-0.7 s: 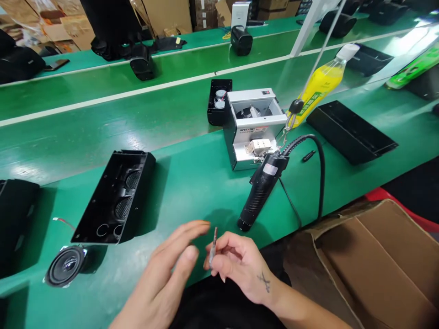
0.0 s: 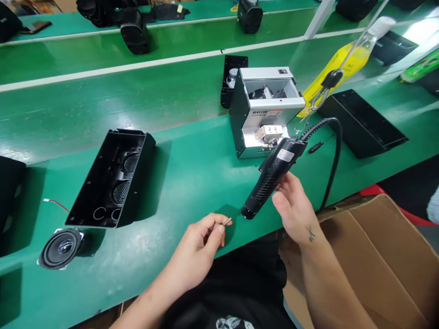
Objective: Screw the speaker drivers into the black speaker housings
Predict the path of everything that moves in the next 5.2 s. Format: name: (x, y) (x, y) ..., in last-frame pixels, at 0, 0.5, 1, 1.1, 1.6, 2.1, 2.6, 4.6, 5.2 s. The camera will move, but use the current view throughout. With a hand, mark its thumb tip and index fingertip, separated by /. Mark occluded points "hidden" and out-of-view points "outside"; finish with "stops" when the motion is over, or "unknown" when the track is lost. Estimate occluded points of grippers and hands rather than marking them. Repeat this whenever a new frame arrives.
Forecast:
black electric screwdriver: (272, 177) (303, 170) (308, 176) (311, 178) (312, 184) (305, 189) (306, 198) hidden (323, 159)
metal screwdriver bit with wrapping: (218, 226) (235, 229) (240, 227) (240, 227) (235, 228) (224, 231) (224, 238) hidden (259, 202)
round speaker driver with red wire: (61, 249) (61, 249) (61, 249) (61, 249) (61, 249) (61, 249) (61, 249) (61, 249) (5, 321)
left hand: (225, 223)/(230, 229) (247, 228)/(248, 232) (254, 226)/(252, 235) (252, 227)/(251, 237) (250, 226)/(246, 222) (247, 229)/(239, 235) (241, 231)/(232, 251) (52, 243)/(48, 224) (27, 313)/(4, 292)
right hand: (273, 192)/(275, 171) (336, 149)/(296, 155) (346, 156)/(303, 159) (351, 161)/(306, 161) (353, 172)/(303, 167) (342, 183)/(293, 173) (340, 200)/(290, 184) unknown

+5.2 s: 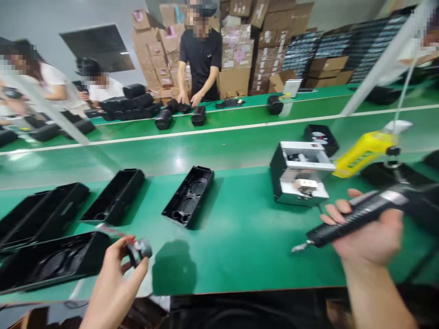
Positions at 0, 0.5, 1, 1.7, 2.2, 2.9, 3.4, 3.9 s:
black speaker housing: (189, 196) (189, 196) (189, 196) (224, 224) (219, 221) (221, 221) (220, 221) (223, 217)
black electric screwdriver: (360, 214) (340, 201) stops
round speaker driver with red wire: (139, 251) (256, 257) (266, 227) (247, 216) (242, 218) stops
left hand: (149, 252)/(137, 238) (261, 266)/(243, 239) (242, 227)/(223, 190) (228, 249)/(226, 205) (229, 242)/(226, 204) (229, 241)/(226, 208) (229, 242)/(226, 207) (232, 244)/(216, 192)
right hand: (393, 210)/(358, 191) (362, 217)/(371, 206) (283, 227)/(269, 211) (246, 220)/(241, 203) (240, 224)/(235, 207) (238, 225)/(237, 215) (237, 224)/(236, 214) unknown

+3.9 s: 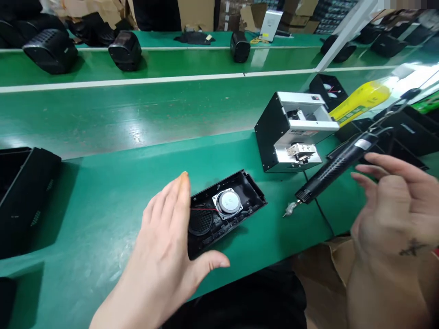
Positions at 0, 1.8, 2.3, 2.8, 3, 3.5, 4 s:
black speaker housing: (211, 218) (214, 211) (213, 211) (209, 210) (224, 213) (230, 211) (233, 211)
black electric screwdriver: (338, 166) hidden hidden outside outside outside outside
metal screwdriver bit with wrapping: (290, 208) hidden hidden (357, 136) (352, 141) (338, 151) (332, 174)
round speaker driver with red wire: (228, 203) (228, 203) (228, 203) (231, 203) (245, 207) (248, 206) (250, 207)
left hand: (230, 254)/(196, 181) (225, 207)/(228, 190) (226, 207)/(229, 187) (226, 222)/(234, 198) (236, 223)/(248, 201) (239, 224)/(252, 202) (243, 227)/(253, 201)

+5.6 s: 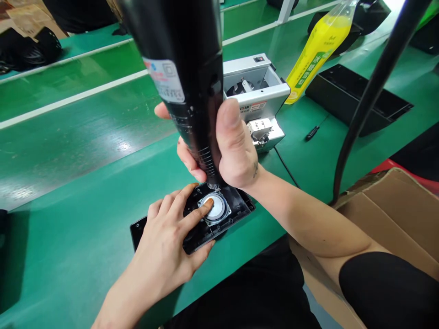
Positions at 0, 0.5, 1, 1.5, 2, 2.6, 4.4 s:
black speaker housing: (193, 219) (193, 221) (192, 220) (192, 220) (191, 221) (186, 224) (213, 210)
black electric screwdriver: (192, 96) (183, 124) (200, 107) (179, 94) (175, 100) hidden hidden
metal screwdriver bit with wrapping: (216, 189) hidden hidden hidden hidden (269, 162) hidden
round speaker driver with red wire: (215, 207) (215, 207) (215, 207) (215, 207) (215, 207) (211, 210) (229, 203)
left hand: (207, 233)/(213, 204) (202, 234)/(211, 204) (200, 232)/(211, 204) (202, 230)/(212, 203) (203, 231)/(213, 202) (197, 240)/(210, 210) (209, 243)/(221, 210)
right hand: (218, 64)/(156, 117) (227, 130)/(178, 159) unknown

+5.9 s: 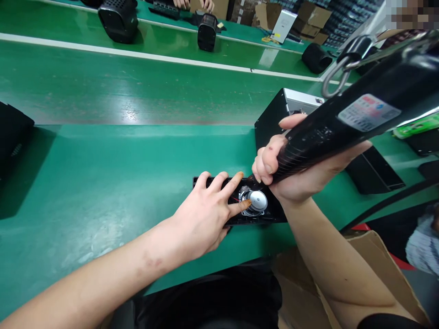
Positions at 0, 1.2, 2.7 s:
black speaker housing: (239, 201) (238, 202) (228, 192)
black electric screwdriver: (340, 123) outside (392, 162)
metal screwdriver bit with wrapping: hidden (332, 145) (287, 191)
round speaker driver with red wire: (256, 201) (256, 200) (246, 191)
left hand: (228, 228)/(249, 203) (246, 235)/(265, 201) (237, 216)/(251, 193)

